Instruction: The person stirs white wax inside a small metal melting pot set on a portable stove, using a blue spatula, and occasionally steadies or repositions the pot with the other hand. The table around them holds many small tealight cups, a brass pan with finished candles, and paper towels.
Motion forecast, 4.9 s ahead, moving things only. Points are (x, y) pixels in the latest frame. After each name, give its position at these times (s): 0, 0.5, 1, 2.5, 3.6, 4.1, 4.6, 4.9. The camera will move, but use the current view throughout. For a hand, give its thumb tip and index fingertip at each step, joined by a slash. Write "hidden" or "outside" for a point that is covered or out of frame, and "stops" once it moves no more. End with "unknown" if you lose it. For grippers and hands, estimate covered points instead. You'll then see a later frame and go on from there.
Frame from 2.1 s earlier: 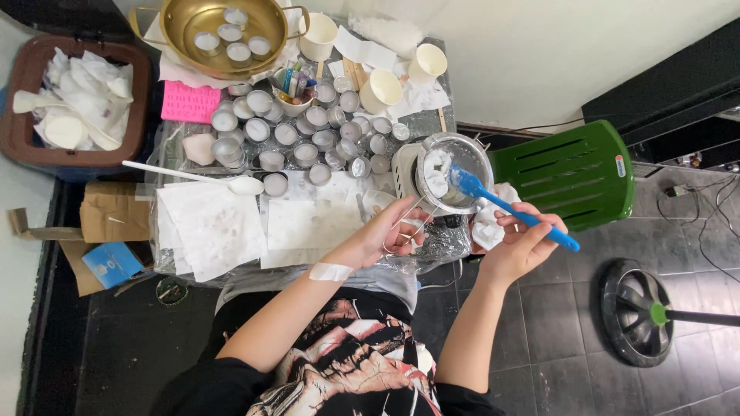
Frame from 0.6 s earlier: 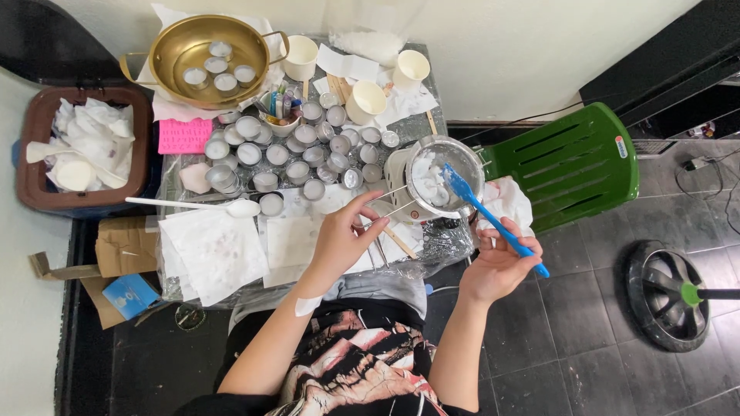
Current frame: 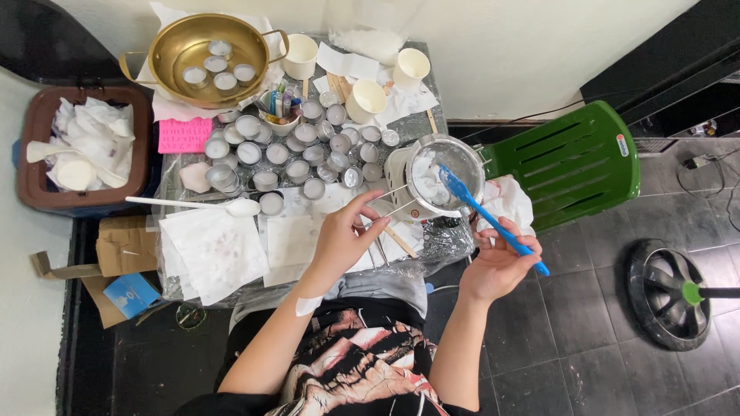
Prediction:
blue spatula: (489, 216) (487, 211) (485, 201) (490, 172) (479, 167) (466, 172) (477, 156) (487, 157)
small metal melting pot with wire handle: (445, 176) (445, 174) (440, 179) (443, 171) (442, 164) (439, 163) stops
left hand: (387, 223)/(382, 193) (388, 221)/(382, 192) (386, 224)/(378, 195) (383, 162)/(372, 166) (386, 168)/(375, 175) (383, 170)/(373, 177) (378, 159)/(367, 164) (375, 166)/(364, 173)
right hand: (540, 259)/(519, 238) (516, 238)/(527, 230) (507, 237)/(510, 220) (530, 198)/(519, 184) (511, 194)/(502, 179) (503, 193)/(492, 180) (512, 174)/(494, 157) (527, 167)/(510, 155)

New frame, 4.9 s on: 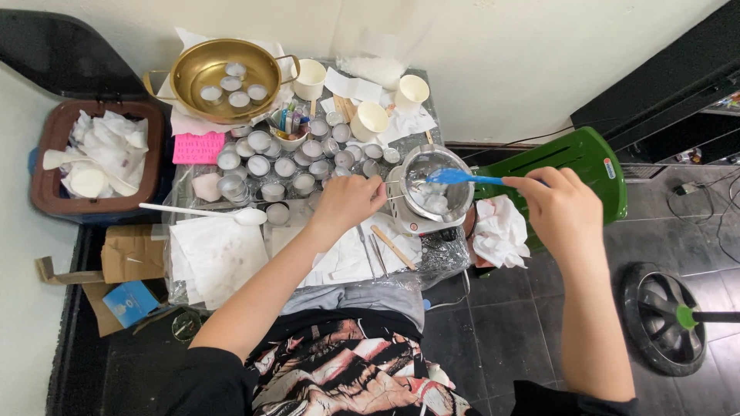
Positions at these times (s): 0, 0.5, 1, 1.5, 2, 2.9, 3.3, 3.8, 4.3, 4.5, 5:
blue spatula: (487, 180) (474, 196) (502, 191) (482, 202) (458, 205) (487, 243) (489, 246) (495, 236) (506, 238) stops
left hand: (381, 185)/(370, 192) (388, 206)/(373, 214) (390, 209)/(375, 217) (395, 217)/(377, 223) (405, 261)/(400, 249) (405, 266)/(405, 256) (406, 266)/(406, 257) (414, 245)/(417, 234) (406, 251)/(399, 216) stops
right hand: (524, 191)/(508, 179) (507, 208)/(498, 196) (529, 208)/(540, 198) (496, 205)/(516, 197) (482, 217)/(480, 213) (529, 255)/(521, 256) (530, 259)/(524, 258) (530, 255)/(535, 253) (548, 263)/(549, 260) stops

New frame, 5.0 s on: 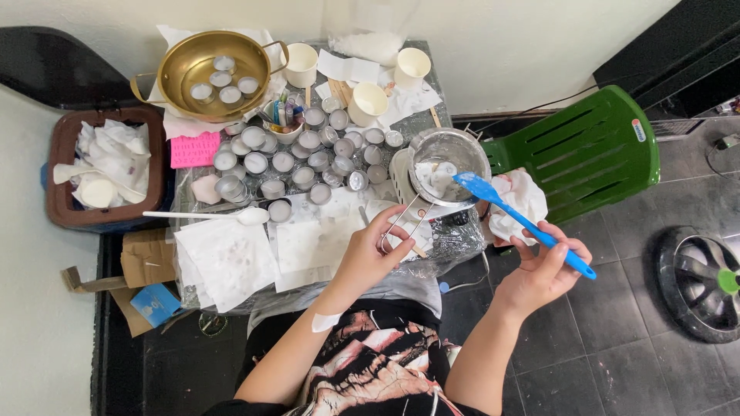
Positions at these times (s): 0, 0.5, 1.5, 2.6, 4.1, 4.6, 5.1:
blue spatula: (518, 218) (524, 201) (508, 168) (463, 147) (462, 146) (466, 162) (466, 155)
left hand: (410, 244)/(405, 207) (409, 239)/(403, 205) (433, 242)/(433, 238) (420, 230)/(410, 200) stops
right hand: (566, 245)/(567, 239) (554, 194)/(558, 193) (537, 143)/(533, 148) (475, 118)/(482, 123) (485, 121)/(487, 125) (493, 143)/(491, 144) (487, 133)/(485, 136)

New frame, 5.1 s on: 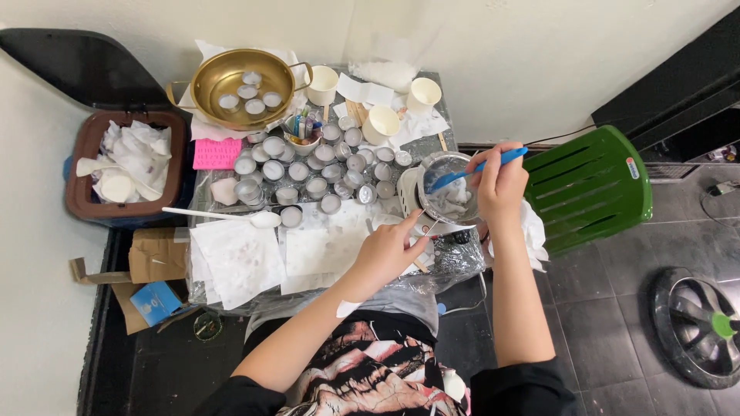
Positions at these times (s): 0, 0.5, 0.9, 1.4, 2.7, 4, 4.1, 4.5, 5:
blue spatula: (474, 170) (478, 166) (505, 177) (496, 181) (523, 199) (523, 196) (506, 197) (508, 201) (489, 200)
right hand: (494, 150)/(492, 153) (496, 143)/(499, 149) (539, 152)/(537, 154) (527, 167)/(523, 169) (566, 190)/(555, 193) (568, 189)/(561, 189) (542, 187)/(538, 187) (521, 200)/(524, 199) (517, 195)/(518, 192)

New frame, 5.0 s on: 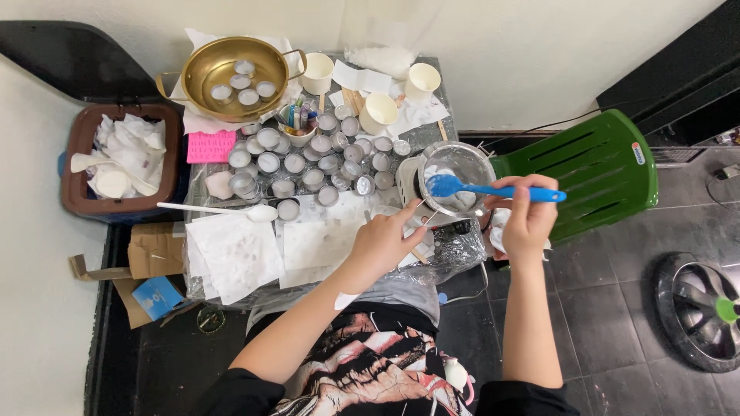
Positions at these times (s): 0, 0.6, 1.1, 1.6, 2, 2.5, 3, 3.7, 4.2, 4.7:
blue spatula: (491, 191) (496, 194) (503, 197) (509, 185) (510, 180) (493, 190) (485, 179) (495, 172) (514, 175) (496, 174)
right hand: (520, 185)/(521, 183) (515, 181)/(516, 181) (516, 192)/(516, 191) (555, 171)/(549, 175) (543, 170)/(538, 172) (512, 179)/(507, 180) (505, 166)/(503, 171) (514, 156)/(516, 159) (551, 159)/(543, 162) (530, 163)/(526, 164)

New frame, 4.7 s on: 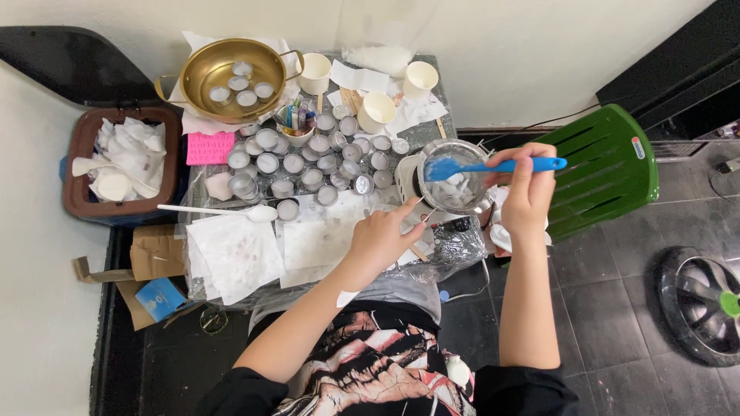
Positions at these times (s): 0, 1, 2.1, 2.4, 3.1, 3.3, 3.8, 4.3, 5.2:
blue spatula: (490, 168) (478, 186) (494, 178) (500, 179) (501, 188) (490, 177) (487, 174) (490, 162) (500, 191)
right hand: (524, 155)/(520, 156) (504, 188)/(510, 191) (529, 180)/(526, 180) (537, 178)/(531, 179) (526, 175)/(521, 180) (513, 158)/(509, 165) (508, 157)/(508, 164) (517, 143)/(511, 149) (511, 189)/(510, 190)

